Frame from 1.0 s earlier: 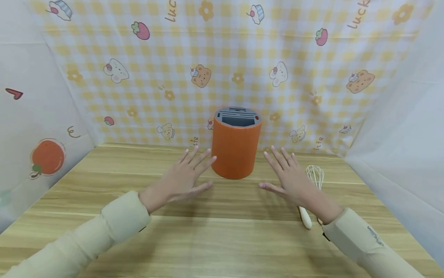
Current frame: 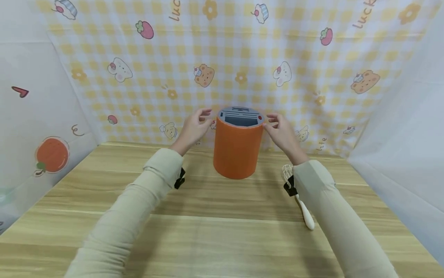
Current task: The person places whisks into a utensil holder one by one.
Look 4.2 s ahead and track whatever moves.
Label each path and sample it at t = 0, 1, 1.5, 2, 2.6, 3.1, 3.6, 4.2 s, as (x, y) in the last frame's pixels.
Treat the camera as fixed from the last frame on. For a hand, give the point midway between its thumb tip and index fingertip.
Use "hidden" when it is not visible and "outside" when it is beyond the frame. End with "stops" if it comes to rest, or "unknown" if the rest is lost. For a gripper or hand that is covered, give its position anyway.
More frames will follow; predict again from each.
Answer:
orange utensil holder with gray top: (238, 144) (238, 144) (238, 145) (238, 147) (238, 152) (238, 157) (238, 162) (238, 168)
left hand: (209, 114) (217, 110) (216, 111) (216, 114) (215, 119) (215, 123) (213, 127) (212, 133)
right hand: (263, 118) (261, 116) (261, 116) (261, 119) (262, 124) (264, 129) (267, 134) (268, 140)

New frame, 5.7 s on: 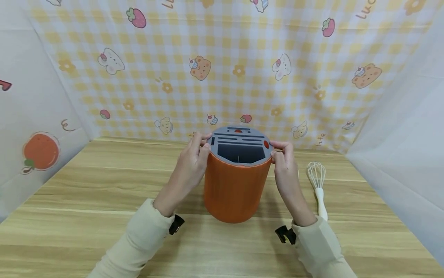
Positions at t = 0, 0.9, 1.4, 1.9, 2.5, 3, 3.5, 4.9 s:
white whisk: (319, 191) (319, 191) (319, 191) (319, 191) (322, 191) (327, 178) (333, 162) (309, 136)
right hand: (272, 147) (311, 142) (324, 172) (318, 191) (320, 192) (324, 178) (335, 160) (317, 131)

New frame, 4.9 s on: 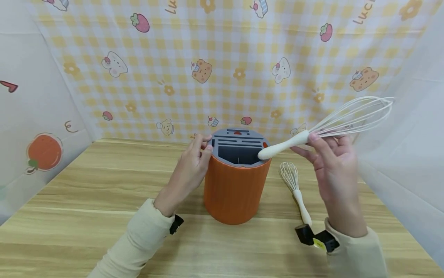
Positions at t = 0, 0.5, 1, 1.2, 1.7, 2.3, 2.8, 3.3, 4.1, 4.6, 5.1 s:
white whisk: (307, 136) (272, 144) (255, 151) (255, 151) (244, 154) (237, 157) (230, 157) stops
right hand: (315, 132) (279, 142) (262, 149) (260, 148) (246, 152) (238, 150) (239, 146) (247, 143) (296, 143) (301, 166) (299, 181)

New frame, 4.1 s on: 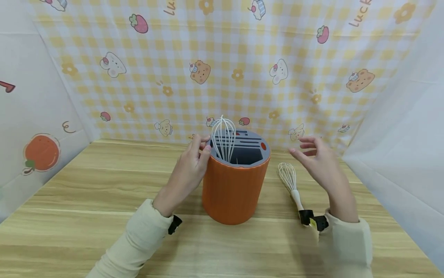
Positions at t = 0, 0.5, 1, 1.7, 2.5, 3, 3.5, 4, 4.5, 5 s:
white whisk: (295, 192) (295, 192) (295, 192) (295, 192) (296, 187) (299, 172) (308, 158) (315, 146) (313, 134) (289, 134)
right hand: (294, 143) (299, 167) (297, 181) (293, 195) (291, 190) (295, 173) (307, 156) (316, 142) (316, 131) (293, 131)

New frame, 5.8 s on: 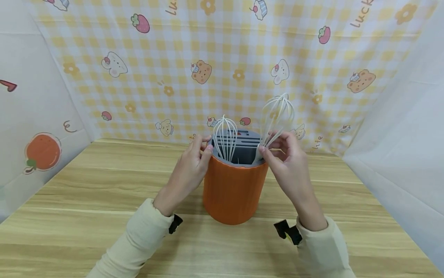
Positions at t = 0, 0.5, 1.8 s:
white whisk: (262, 148) (258, 158) (246, 161)

